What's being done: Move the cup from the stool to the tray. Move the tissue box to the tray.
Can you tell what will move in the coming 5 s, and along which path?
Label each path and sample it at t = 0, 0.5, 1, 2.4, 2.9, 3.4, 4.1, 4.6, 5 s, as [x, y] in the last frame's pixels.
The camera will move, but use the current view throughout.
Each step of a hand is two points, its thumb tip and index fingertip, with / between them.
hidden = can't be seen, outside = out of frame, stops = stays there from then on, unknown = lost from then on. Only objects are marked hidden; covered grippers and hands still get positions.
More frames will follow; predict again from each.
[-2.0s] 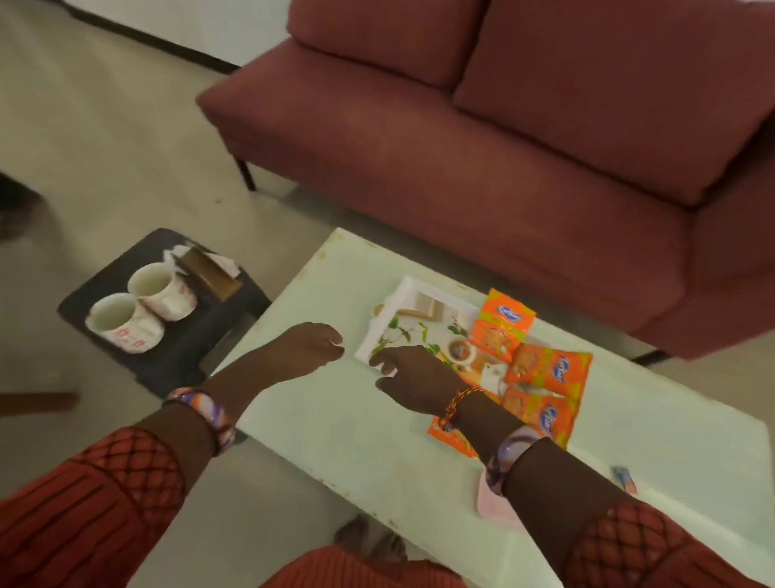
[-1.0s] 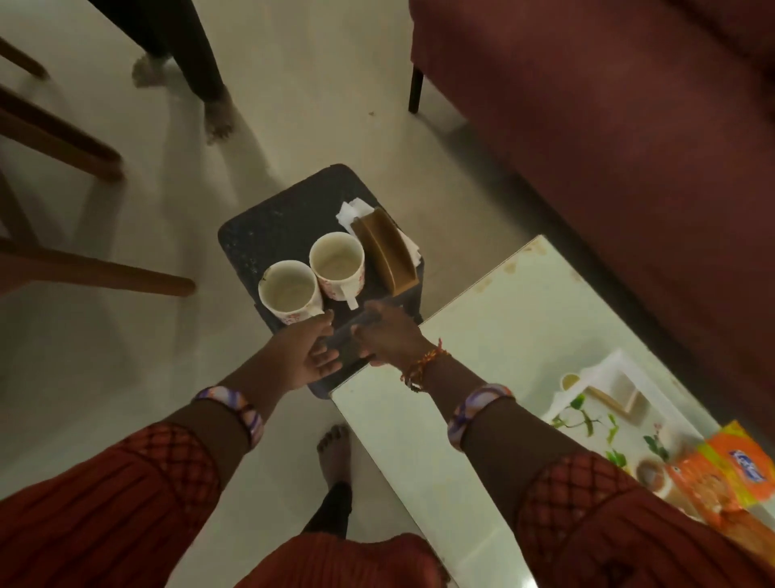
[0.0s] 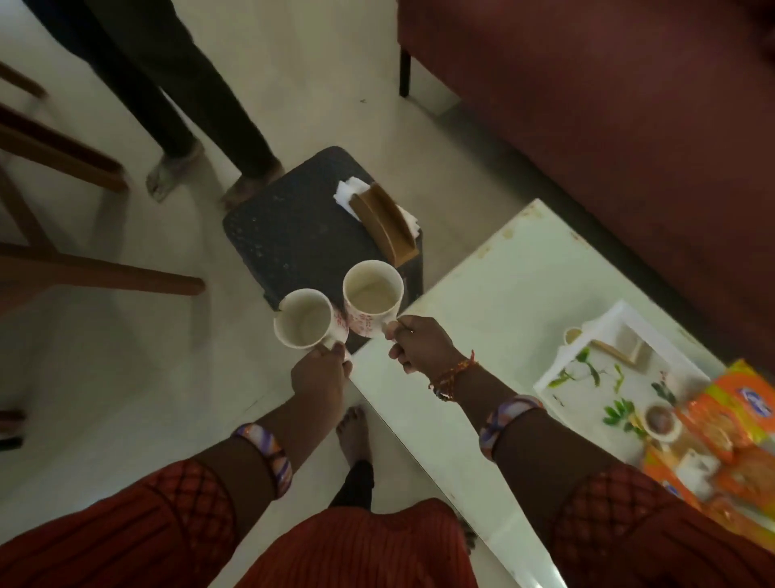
white floral mug with chipped rim: [309, 320] [548, 372] [647, 349] [625, 331] stops
white floral mug: [372, 297] [622, 410] [706, 401] [689, 375] stops
brown wooden tissue holder: [385, 224] [385, 224] [385, 224] [385, 224] [378, 224] [336, 254] [338, 250] [329, 242] [333, 246]
stack of white tissues: [355, 194] [355, 194] [355, 194] [355, 194] [355, 194] [355, 194] [372, 220] [322, 241] [337, 247]
left hand: [329, 346]/[315, 338] [561, 422]/[561, 428] [636, 381]/[620, 386] [453, 309]/[459, 308] [368, 209]/[341, 194] [336, 232]/[323, 216] [312, 221]/[291, 212] [290, 202]/[289, 205] [289, 198]/[287, 206]
right hand: [393, 326]/[386, 341] [631, 449]/[622, 463] [693, 428]/[682, 429] [464, 339]/[469, 319] [392, 229]/[404, 214] [358, 246]/[351, 242] [377, 231]/[387, 228] [341, 261]/[345, 243] [359, 265]/[357, 252]

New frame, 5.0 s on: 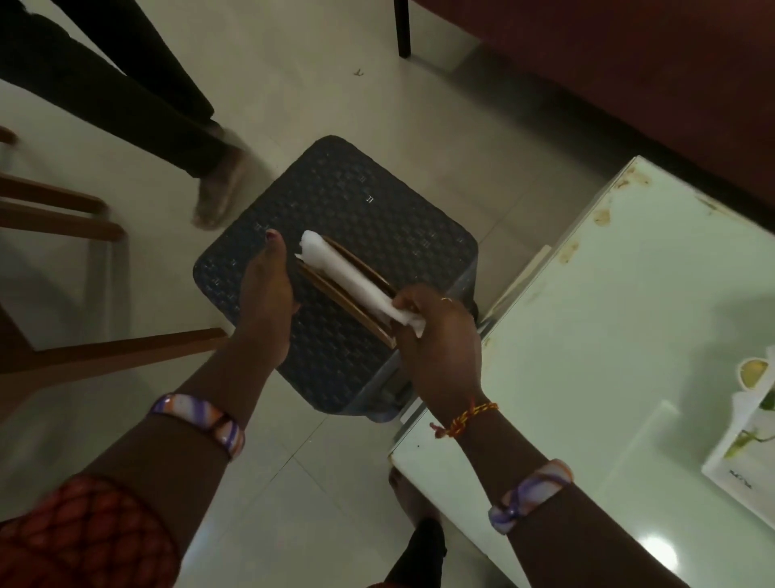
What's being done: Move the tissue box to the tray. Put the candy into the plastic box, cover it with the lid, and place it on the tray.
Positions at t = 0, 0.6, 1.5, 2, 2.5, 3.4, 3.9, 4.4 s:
brown wooden tissue holder: [351, 295] [385, 305] outside outside outside stops
stack of white tissues: [357, 284] [374, 296] outside outside outside stops
left hand: [271, 232]/[274, 239] [343, 278]/[338, 260] outside outside outside outside outside outside
right hand: [397, 318]/[391, 297] [388, 358]/[443, 285] outside outside outside outside outside outside

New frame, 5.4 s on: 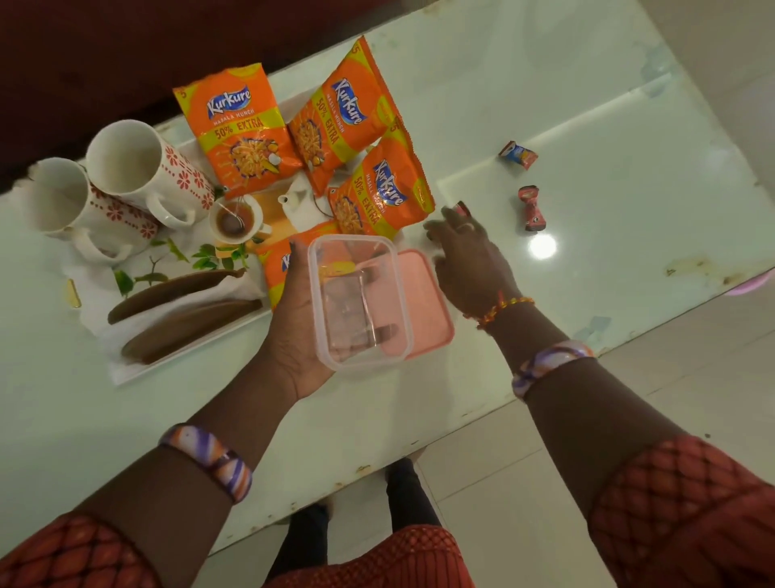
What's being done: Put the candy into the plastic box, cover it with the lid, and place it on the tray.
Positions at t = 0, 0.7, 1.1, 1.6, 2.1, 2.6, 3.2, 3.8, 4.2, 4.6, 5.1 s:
clear plastic box: [360, 302] [402, 320] [406, 319] [416, 308] [421, 297] [422, 299] [406, 300] [386, 292] [365, 288] [343, 274] [302, 272]
pink plastic lid: [409, 304] [409, 304] [409, 304] [409, 304] [409, 304] [409, 304] [409, 304] [409, 304] [409, 304] [409, 304] [371, 254]
red wrapped candy: [461, 212] hidden hidden hidden [435, 322] [435, 324] [428, 326] [398, 311] [377, 300] [354, 289] [312, 276]
red wrapped candy: [532, 207] [531, 201] [519, 228] [427, 308] [417, 287] [418, 291] [409, 276] [396, 265] [364, 259] [358, 251] [328, 261]
blue wrapped candy: [518, 154] [518, 154] [518, 154] [518, 154] [516, 155] [497, 233] [407, 311] [387, 301] [359, 281] [333, 263] [291, 263]
left hand: [301, 244]/[378, 254] [357, 257]/[412, 265] [356, 259]/[417, 274] [371, 250]/[442, 262] [371, 247]/[418, 245] [369, 250]/[424, 247] [365, 251]/[422, 247] [343, 245]/[391, 237] [328, 245]/[393, 242] [288, 244]/[360, 233] [245, 243]/[324, 231]
right hand: [445, 253]/[430, 222] [546, 221]/[527, 197] [531, 254]/[517, 244] [439, 312]/[414, 294] [520, 182]/[512, 141] [514, 252]/[500, 242] [428, 315]/[416, 291] [395, 307]/[393, 291] [374, 260]/[370, 264] [375, 235]/[366, 239] [399, 223]/[382, 265]

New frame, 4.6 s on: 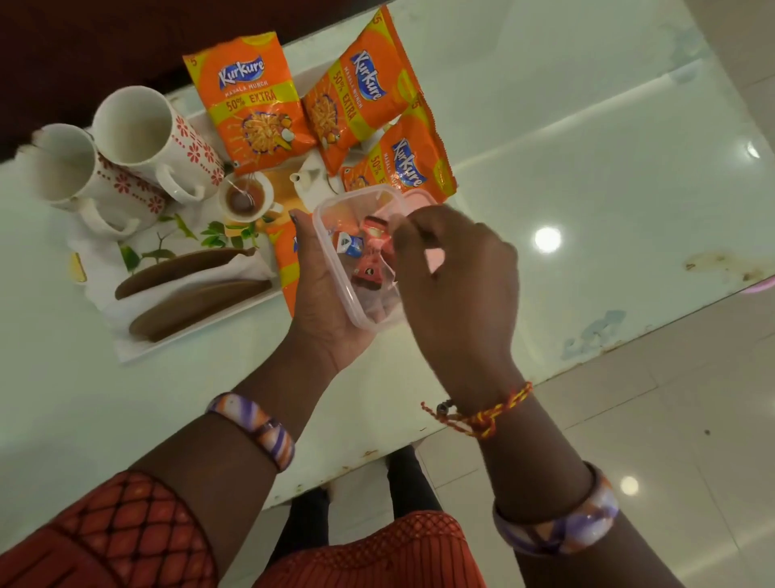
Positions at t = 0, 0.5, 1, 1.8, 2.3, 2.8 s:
clear plastic box: [363, 256] [324, 252] [259, 245] [234, 265] [277, 257] [291, 254]
pink plastic lid: [418, 212] [389, 236] [269, 214] [218, 241] [277, 247] [289, 248]
red wrapped candy: [372, 272] [327, 258] [274, 234] hidden hidden hidden
red wrapped candy: [377, 233] [342, 243] [259, 220] hidden hidden hidden
blue wrapped candy: [349, 245] [302, 244] hidden hidden hidden hidden
left hand: [307, 222]/[381, 214] [262, 220]/[342, 211] [181, 219]/[266, 190] [182, 242]/[253, 214] [164, 201]/[253, 211] [225, 177]/[254, 254]
right hand: [404, 213]/[392, 219] [425, 203]/[403, 247] [280, 239]/[281, 230] [223, 271]/[218, 242] [299, 252]/[322, 198] [319, 176]/[315, 207]

